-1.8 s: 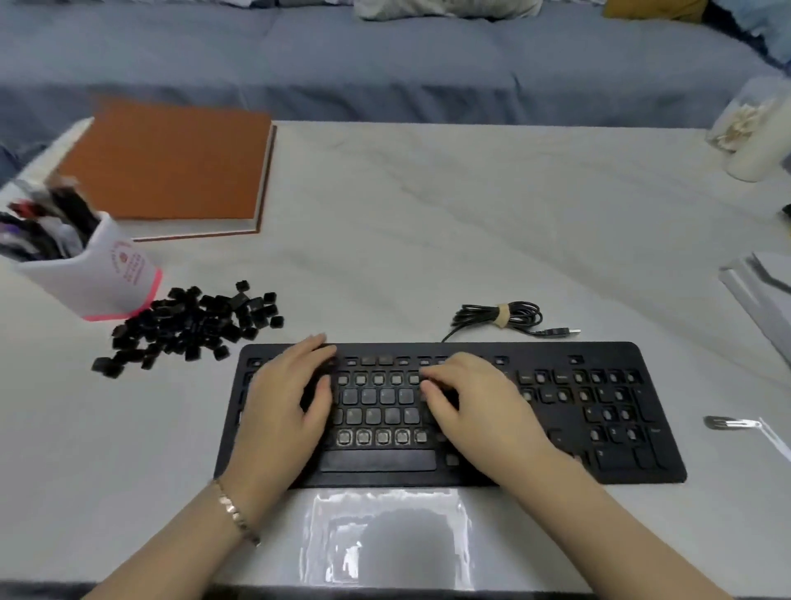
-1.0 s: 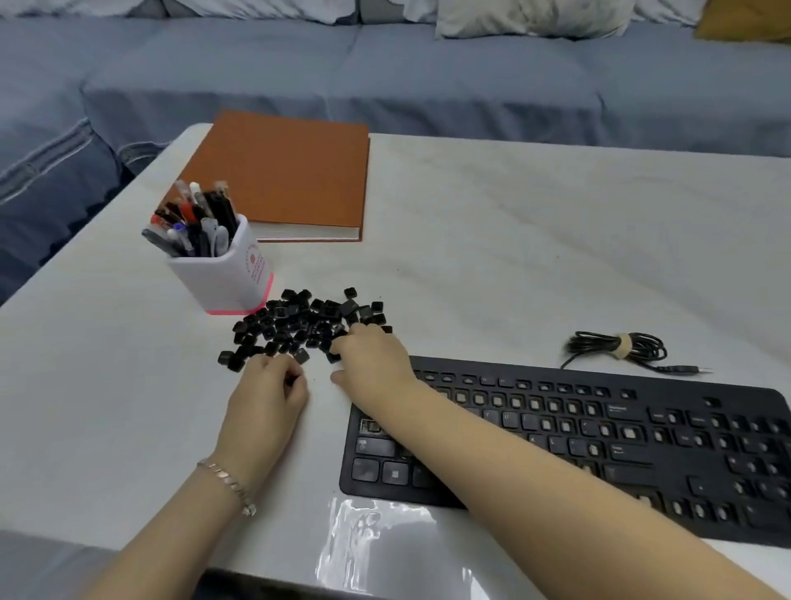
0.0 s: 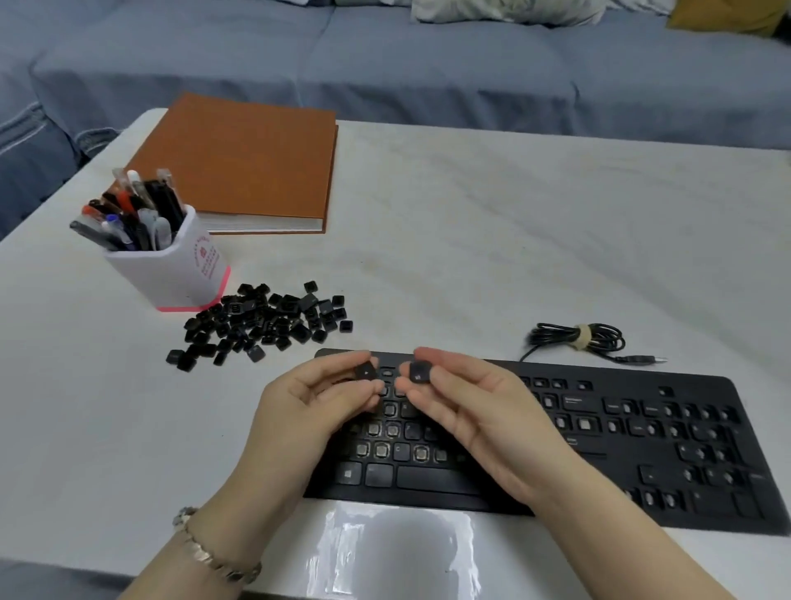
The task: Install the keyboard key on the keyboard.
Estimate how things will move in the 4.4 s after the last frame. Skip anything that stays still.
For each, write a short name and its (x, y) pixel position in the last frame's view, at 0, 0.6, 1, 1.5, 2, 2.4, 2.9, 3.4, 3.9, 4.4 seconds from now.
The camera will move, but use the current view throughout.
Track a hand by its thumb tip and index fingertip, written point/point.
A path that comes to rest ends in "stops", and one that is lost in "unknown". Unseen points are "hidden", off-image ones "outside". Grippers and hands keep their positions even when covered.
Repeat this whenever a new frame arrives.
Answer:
black letter keycap: (420, 371) (525, 409) (541, 432) (455, 422) (432, 418) (396, 427) (392, 427) (392, 428) (387, 424) (369, 426)
black arrow keycap: (365, 371) (453, 408) (446, 428) (287, 416) stops
left hand: (373, 387)/(372, 346) (466, 428)/(469, 396) (457, 444)/(460, 414) (296, 420)/(306, 401) (294, 418)/(305, 403) (296, 418)/(309, 403) (299, 420)/(310, 405) (302, 421)/(298, 401) stops
right hand: (428, 372)/(407, 356) (513, 430)/(503, 388) (515, 452)/(534, 425) (442, 436)/(440, 410) (424, 434)/(421, 415) (378, 430)/(380, 415) (377, 424)/(381, 406) (396, 462)/(398, 417) (380, 436)/(385, 421) (362, 428)/(362, 412)

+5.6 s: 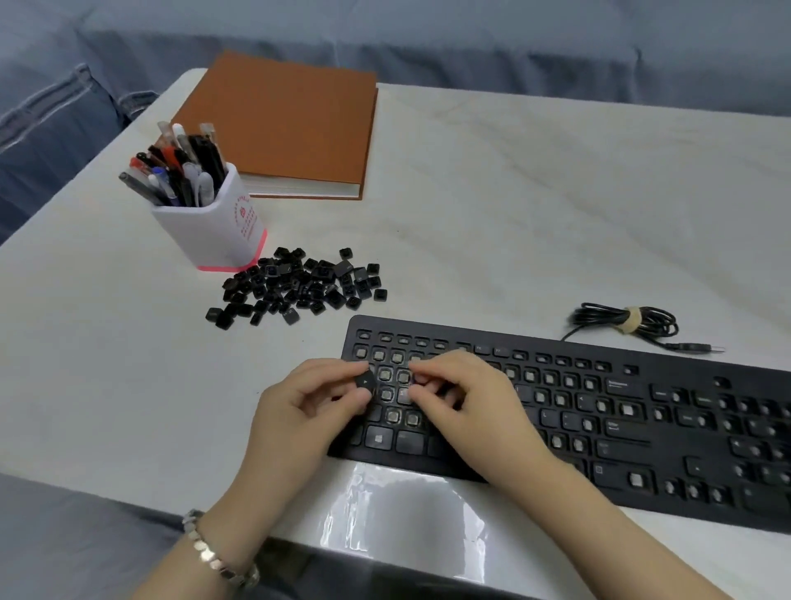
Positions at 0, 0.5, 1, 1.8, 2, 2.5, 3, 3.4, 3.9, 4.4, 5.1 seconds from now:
black arrow keycap: (366, 381) (618, 447) (784, 503) (743, 504) (740, 504) hidden hidden hidden hidden hidden hidden
black number keycap: hidden hidden hidden hidden hidden hidden (292, 317) (286, 328) (231, 341) (269, 358) (368, 384)
black square keycap: hidden hidden hidden hidden hidden hidden hidden hidden (318, 311) (339, 313) (460, 363)
left hand: (367, 395)/(375, 366) (577, 454)/(602, 446) (587, 431)/(570, 387) (583, 431)/(563, 387) (582, 432)/(564, 387) (577, 423)/(580, 382) (291, 338)/(288, 313) (297, 331)/(296, 331) (256, 350)/(236, 312) (290, 368)/(278, 342) (388, 394)/(385, 371)
right hand: (404, 385)/(391, 368) (599, 461)/(585, 431) (746, 512)/(737, 476) (714, 510)/(713, 482) (720, 503)/(727, 488) (690, 456)/(688, 456) (423, 350)/(413, 355) (352, 317)/(343, 317) (315, 305)/(319, 303) (337, 311)/(324, 304) (472, 368)/(448, 353)

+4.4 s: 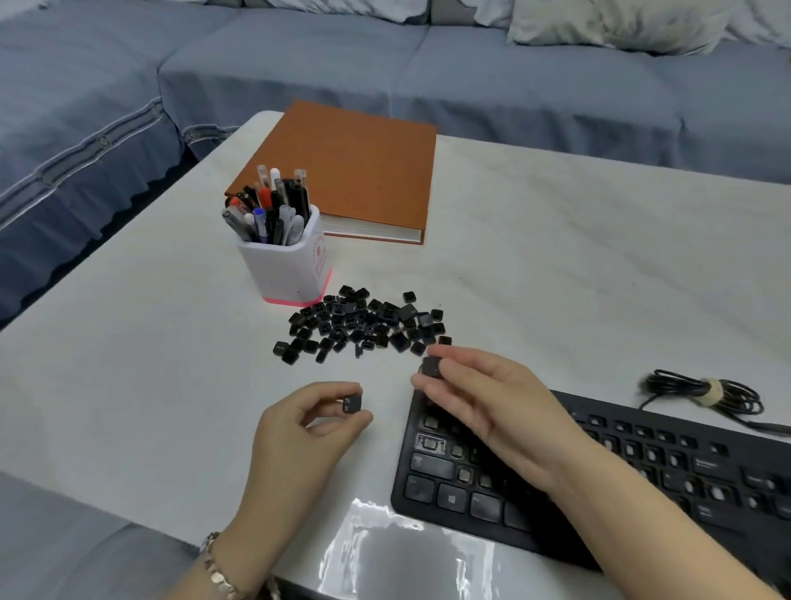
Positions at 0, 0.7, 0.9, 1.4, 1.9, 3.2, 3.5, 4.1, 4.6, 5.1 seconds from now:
black number keycap: (352, 403) (451, 440) (501, 454) (653, 502) (678, 507) (681, 505) (682, 505) (679, 503) (677, 501) (662, 485)
black square keycap: (431, 366) (568, 432) (634, 465) outside outside outside outside outside outside outside
left hand: (369, 414)/(363, 388) (467, 452)/(470, 428) (513, 469)/(524, 449) (643, 518)/(691, 506) (668, 523)/(717, 516) (677, 522)/(713, 509) (680, 522)/(716, 508) (677, 519)/(711, 506) (675, 519)/(709, 506) (650, 503)/(694, 488)
right hand: (429, 363)/(418, 355) (578, 439)/(549, 420) (642, 468)/(610, 450) outside outside outside outside outside outside (732, 492)/(709, 469)

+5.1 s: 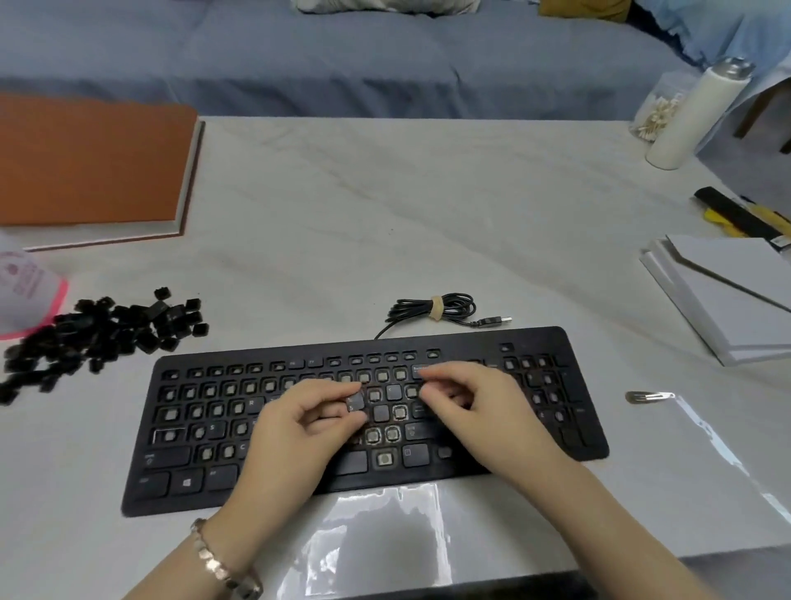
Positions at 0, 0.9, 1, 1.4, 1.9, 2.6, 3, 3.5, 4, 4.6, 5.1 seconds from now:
black number keycap: (356, 401) (306, 388) (278, 385) (273, 382) (271, 384) (270, 382) (269, 382) (272, 382) (268, 383) stops
left hand: (365, 419)/(371, 395) (192, 398)/(154, 364) (194, 399)/(164, 372) (190, 403)/(161, 380) (187, 404)/(155, 374) (187, 406)/(157, 377) (187, 406)/(159, 376) (187, 406)/(157, 378) (187, 406)/(158, 376) (134, 381)/(137, 363) (159, 343)/(151, 322)
right hand: (420, 386)/(406, 373) (298, 402)/(298, 388) (269, 395)/(271, 378) (263, 388)/(261, 374) (262, 390)/(259, 379) (258, 382)/(259, 372) (274, 403)/(268, 392) (277, 392)/(267, 382) (268, 393)/(266, 383) (295, 367)/(294, 342) (299, 368)/(296, 343)

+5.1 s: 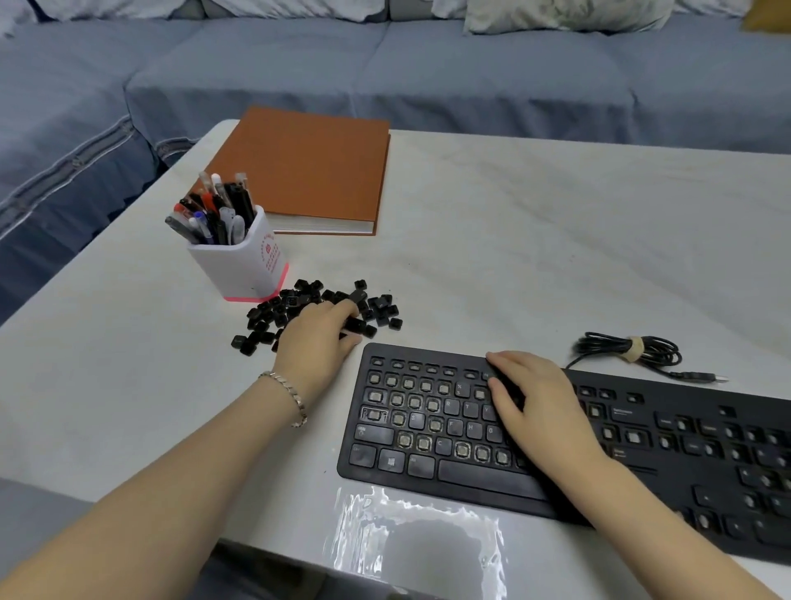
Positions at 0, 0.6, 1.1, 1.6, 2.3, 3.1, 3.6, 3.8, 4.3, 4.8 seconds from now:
wide black keycap: (352, 324) (363, 326) (403, 376) (472, 424) (665, 496) (585, 495) (583, 497) stops
left hand: (362, 329)/(356, 309) (358, 317)/(371, 324) (399, 386)/(408, 348) (457, 426)/(478, 409) (547, 512)/(554, 451) (553, 500)/(548, 449) stops
right hand: (489, 381)/(484, 356) (490, 383)/(485, 358) (489, 384)/(484, 357) (476, 440)/(464, 397) (668, 515)/(662, 489) (594, 522)/(599, 490) (595, 529)/(612, 505) (593, 522)/(604, 498) (591, 521)/(602, 497) (593, 521)/(612, 502)

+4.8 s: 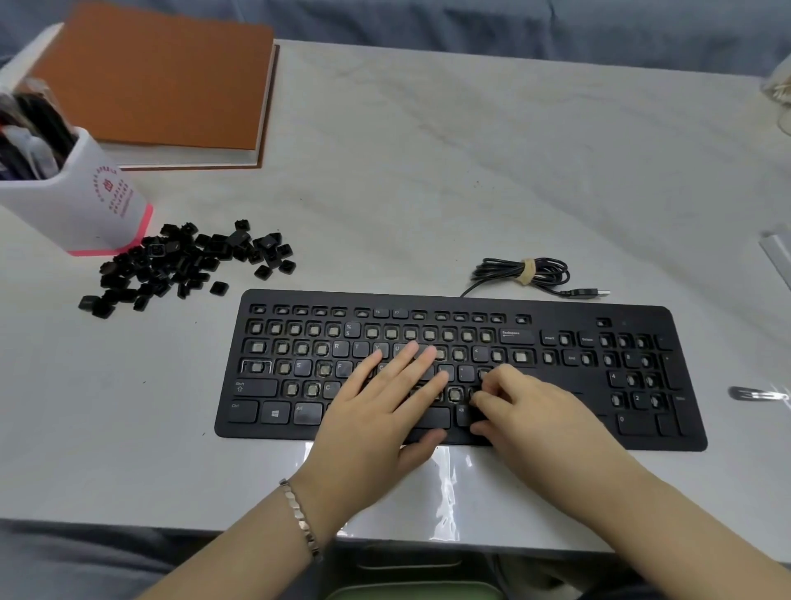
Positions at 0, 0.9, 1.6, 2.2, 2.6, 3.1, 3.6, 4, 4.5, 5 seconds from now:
black square keycap: hidden hidden hidden (203, 294) (177, 286) (266, 313) (364, 357) (454, 373) (468, 378) (467, 380)
black keycap with white text: hidden hidden hidden (282, 264) (277, 267) (331, 307) (441, 352) (587, 372) (606, 359) (593, 356)
left hand: (440, 423)/(441, 375) (441, 436)/(461, 408) (244, 299)/(246, 271) (201, 292)/(212, 284) (159, 290)/(182, 269) (257, 332)/(273, 298) (359, 355)/(369, 336) (446, 369)/(464, 362) (461, 374)/(479, 365) (459, 374)/(476, 366)
right hand: (482, 437)/(495, 418) (507, 390)/(501, 332) (362, 321)/(348, 309) (285, 268)/(275, 260) (285, 267)/(260, 254) (330, 327)/(314, 297) (428, 370)/(424, 334) (561, 380)/(567, 359) (589, 369)/(602, 352) (577, 364)/(593, 344)

